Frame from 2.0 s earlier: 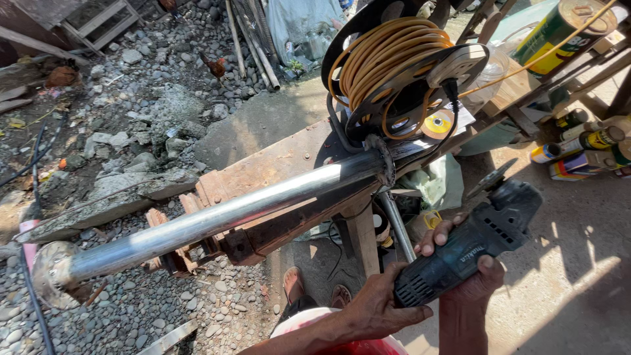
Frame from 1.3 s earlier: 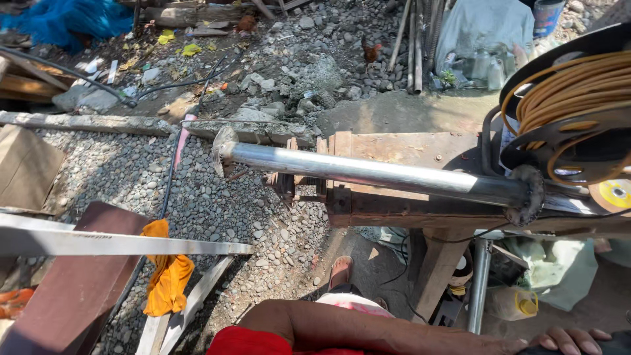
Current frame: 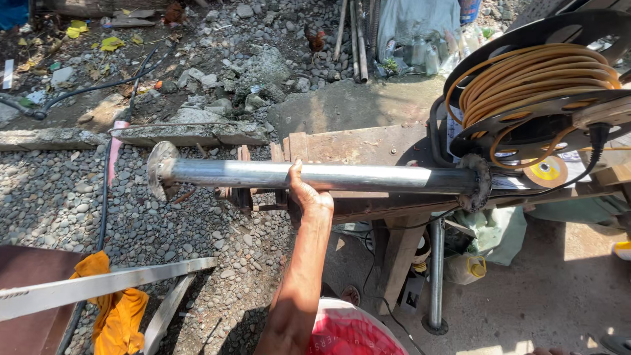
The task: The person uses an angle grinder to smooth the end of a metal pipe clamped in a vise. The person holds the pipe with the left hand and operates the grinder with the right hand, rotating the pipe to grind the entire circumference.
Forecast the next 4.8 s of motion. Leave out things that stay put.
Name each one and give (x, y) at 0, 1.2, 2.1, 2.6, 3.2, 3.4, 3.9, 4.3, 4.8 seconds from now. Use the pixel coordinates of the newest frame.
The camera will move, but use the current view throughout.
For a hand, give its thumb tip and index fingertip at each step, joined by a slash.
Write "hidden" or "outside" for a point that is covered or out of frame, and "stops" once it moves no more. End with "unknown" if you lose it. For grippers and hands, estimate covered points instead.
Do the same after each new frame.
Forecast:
steel pipe with round flanges: (320, 177) (393, 114) hidden hidden hidden hidden hidden hidden hidden
teal and black angle grinder: hidden (484, 309) (420, 283) (435, 284) (412, 295) (435, 295) (434, 279) stops
left hand: (297, 162)/(300, 161) (437, 130)/(409, 60) unknown

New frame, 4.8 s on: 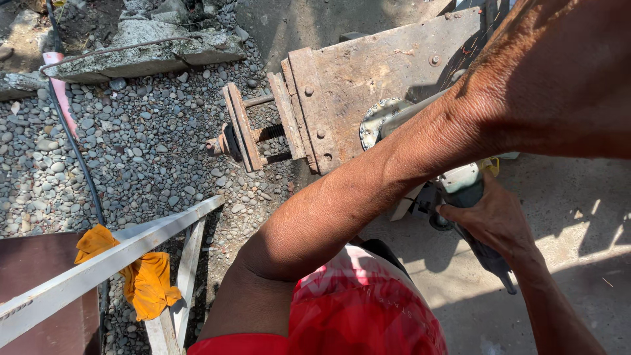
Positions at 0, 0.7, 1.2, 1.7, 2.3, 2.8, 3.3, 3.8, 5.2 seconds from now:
teal and black angle grinder: (471, 209) (464, 226) (464, 238) (450, 240) (467, 226) (463, 212) (466, 207) (474, 200) (471, 212)
right hand: (437, 218)/(461, 181) (425, 232)/(453, 204) (418, 225)/(437, 199) (414, 227)/(427, 200) (428, 222)/(446, 200) (431, 211)/(459, 175) (432, 212)/(468, 178) (434, 203)/(471, 167) (432, 216)/(458, 187)

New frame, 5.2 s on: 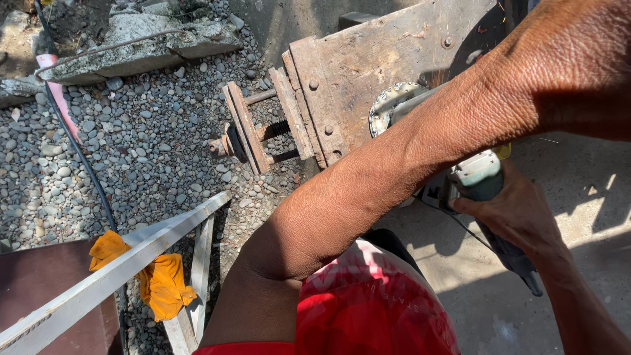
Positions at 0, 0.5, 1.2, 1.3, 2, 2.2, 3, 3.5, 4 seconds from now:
teal and black angle grinder: (488, 202) (479, 214) (479, 227) (487, 234) (492, 237) (477, 238) (478, 209) (485, 206) (484, 200)
right hand: (447, 207)/(473, 176) (444, 219)/(469, 193) (435, 225)/(452, 198) (441, 225)/(454, 205) (455, 210)/(472, 193) (453, 211)/(468, 191) (440, 200)/(461, 163) (449, 201)/(467, 171) (446, 200)/(475, 167)

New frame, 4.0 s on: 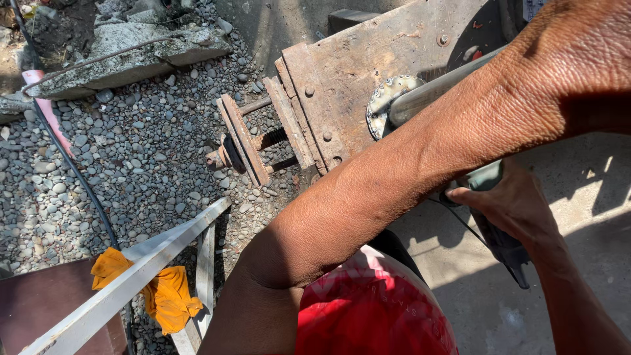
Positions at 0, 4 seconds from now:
teal and black angle grinder: (488, 195) (479, 178)

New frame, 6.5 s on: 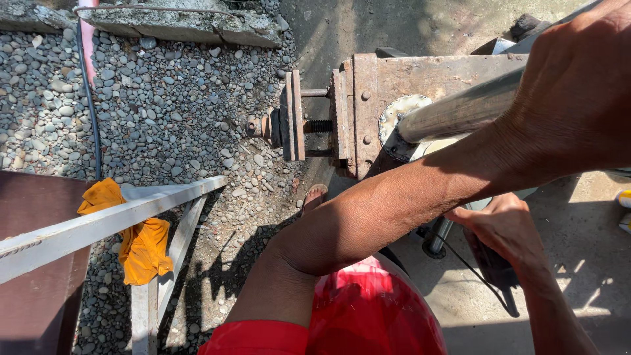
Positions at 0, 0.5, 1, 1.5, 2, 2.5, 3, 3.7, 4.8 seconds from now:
steel pipe with round flanges: (471, 108) (469, 112) (468, 112) (456, 109) (447, 111) (443, 112) (443, 112) (435, 105) (425, 108)
teal and black angle grinder: (478, 222) (466, 231) (474, 225) (462, 223) (457, 219) (456, 216) (468, 219) (466, 213) (467, 214)
right hand: (442, 217)/(473, 223) (441, 218)/(454, 220) (448, 214)/(467, 229) (432, 216)/(465, 198) (423, 217)/(458, 192) (426, 215)/(458, 192) (432, 218)/(463, 201) (430, 211)/(458, 191) (433, 215)/(475, 182)

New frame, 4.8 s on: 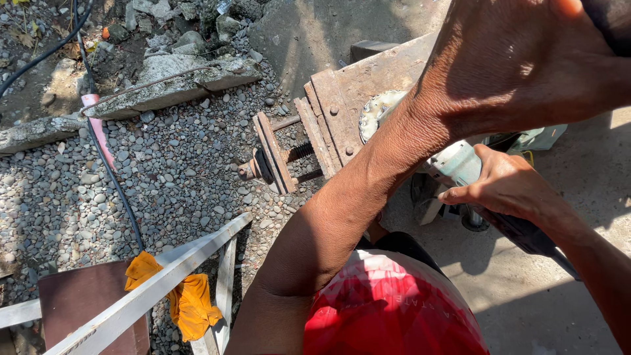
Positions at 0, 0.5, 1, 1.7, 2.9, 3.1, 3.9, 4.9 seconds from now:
steel pipe with round flanges: (383, 112) (373, 111) (373, 111) (373, 110) (556, 21) outside (613, 21) (402, 117)
teal and black angle grinder: (481, 187) (481, 186) (498, 180) (490, 178) (483, 186) (514, 179) (508, 191) (510, 190)
left hand: outside/(629, 12) (619, 67)/(610, 5) unknown
right hand: (445, 200)/(480, 152) (446, 200)/(483, 144) (469, 186)/(498, 158) (460, 190)/(482, 160) (464, 200)/(484, 172) (478, 196)/(497, 163) (480, 204)/(498, 172) (479, 205)/(485, 159)

